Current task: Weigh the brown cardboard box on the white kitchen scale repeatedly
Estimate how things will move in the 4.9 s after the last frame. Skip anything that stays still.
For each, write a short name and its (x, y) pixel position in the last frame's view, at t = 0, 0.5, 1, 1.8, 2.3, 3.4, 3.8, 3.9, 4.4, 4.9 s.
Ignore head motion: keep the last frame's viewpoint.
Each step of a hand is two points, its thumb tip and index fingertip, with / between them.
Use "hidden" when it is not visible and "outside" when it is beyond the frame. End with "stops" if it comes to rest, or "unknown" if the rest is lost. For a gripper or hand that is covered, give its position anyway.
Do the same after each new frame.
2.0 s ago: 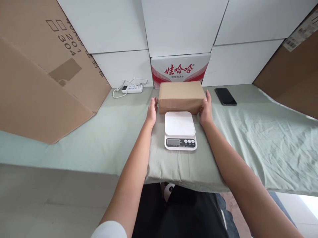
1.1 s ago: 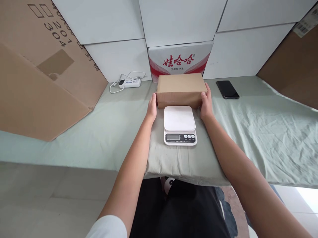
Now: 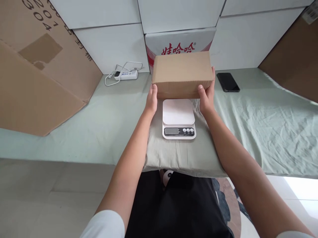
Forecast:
brown cardboard box: (182, 75) (186, 96) (185, 97) (185, 98) (189, 87) (181, 77) (180, 80) (179, 82) (180, 84) (182, 75)
left hand: (154, 82)/(159, 79) (154, 113)/(159, 97) (153, 114)/(156, 98) (149, 111)/(156, 97) (143, 101)/(156, 89) (150, 83)/(159, 79) unknown
right hand: (200, 88)/(207, 66) (207, 115)/(220, 86) (210, 115)/(223, 85) (213, 114)/(220, 83) (219, 102)/(221, 74) (201, 86)/(206, 64) (198, 87)/(201, 70) (196, 88)/(200, 71) (197, 90)/(200, 72) (203, 86)/(214, 61)

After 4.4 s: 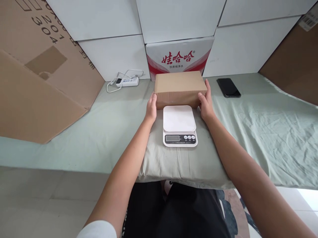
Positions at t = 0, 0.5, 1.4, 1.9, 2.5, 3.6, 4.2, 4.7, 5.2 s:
brown cardboard box: (180, 89) (182, 81) (185, 102) (186, 102) (186, 91) (180, 88) (180, 89) (180, 86) (187, 101)
left hand: (155, 93)/(159, 90) (155, 93)/(158, 83) (149, 113)/(157, 102) (135, 105)/(150, 107) (140, 97)/(152, 96) (138, 92)/(146, 91) unknown
right hand: (198, 96)/(200, 78) (203, 93)/(214, 67) (209, 117)/(219, 90) (225, 114)/(228, 90) (227, 100)/(215, 80) unknown

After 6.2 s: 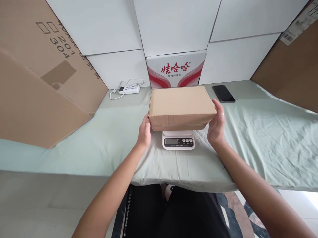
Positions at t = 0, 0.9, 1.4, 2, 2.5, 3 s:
brown cardboard box: (181, 108) (180, 91) (179, 96) (178, 94) (179, 105) (181, 107)
left hand: (148, 117)/(155, 113) (154, 99)/(160, 99) (137, 96)/(142, 95) (154, 99)/(160, 98) (151, 125)/(155, 111) (151, 126)/(151, 109)
right hand: (221, 113)/(211, 100) (195, 100)/(202, 85) unknown

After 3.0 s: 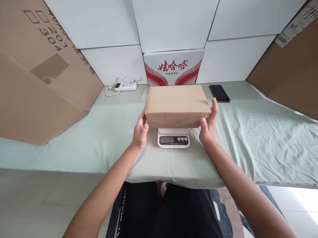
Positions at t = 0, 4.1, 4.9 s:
brown cardboard box: (177, 106) (175, 95) (175, 95)
right hand: (201, 119)/(212, 98) (192, 99)/(192, 92) (193, 99)/(193, 90)

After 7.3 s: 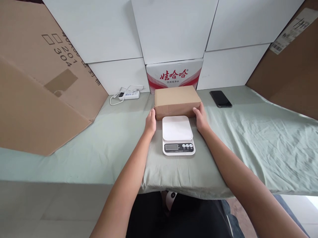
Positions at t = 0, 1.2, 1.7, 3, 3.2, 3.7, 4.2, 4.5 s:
brown cardboard box: (177, 102) (180, 116) (179, 115) (182, 90) (175, 95) (176, 102) stops
left hand: (152, 107)/(158, 107) (150, 132)/(157, 123) (138, 129)/(142, 119) (143, 104)/(155, 100) (150, 106)/(155, 101) (150, 106)/(154, 104) (138, 106)/(144, 103) (142, 105)/(148, 104)
right hand: (192, 107)/(193, 97) (196, 130)/(209, 110) (220, 122)/(224, 110) (204, 103)/(210, 87) (192, 106)/(197, 93) (193, 107)/(200, 95) (209, 106)/(213, 100) (206, 105)/(208, 101)

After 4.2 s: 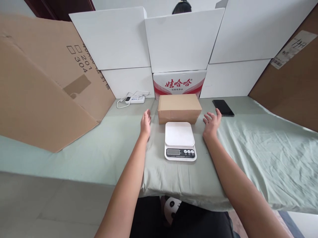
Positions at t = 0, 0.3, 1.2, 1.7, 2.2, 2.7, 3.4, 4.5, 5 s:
brown cardboard box: (179, 108) (179, 108) (179, 108) (186, 110) (184, 121) (181, 121) (183, 121) (183, 100) (180, 106)
left hand: (144, 110)/(149, 108) (147, 110)/(152, 109) (156, 112)/(161, 110) (157, 137)/(160, 119) (153, 138)/(158, 126) (146, 134)/(152, 124) (141, 131)/(146, 122) (158, 108)/(162, 103) (157, 109)/(161, 107)
right hand: (211, 114)/(215, 109) (208, 114)/(210, 109) (198, 114)/(199, 107) (204, 130)/(218, 107) (202, 136)/(210, 117) (207, 133)/(212, 116) (208, 133)/(212, 115) (198, 114)/(206, 96) (189, 117)/(199, 102)

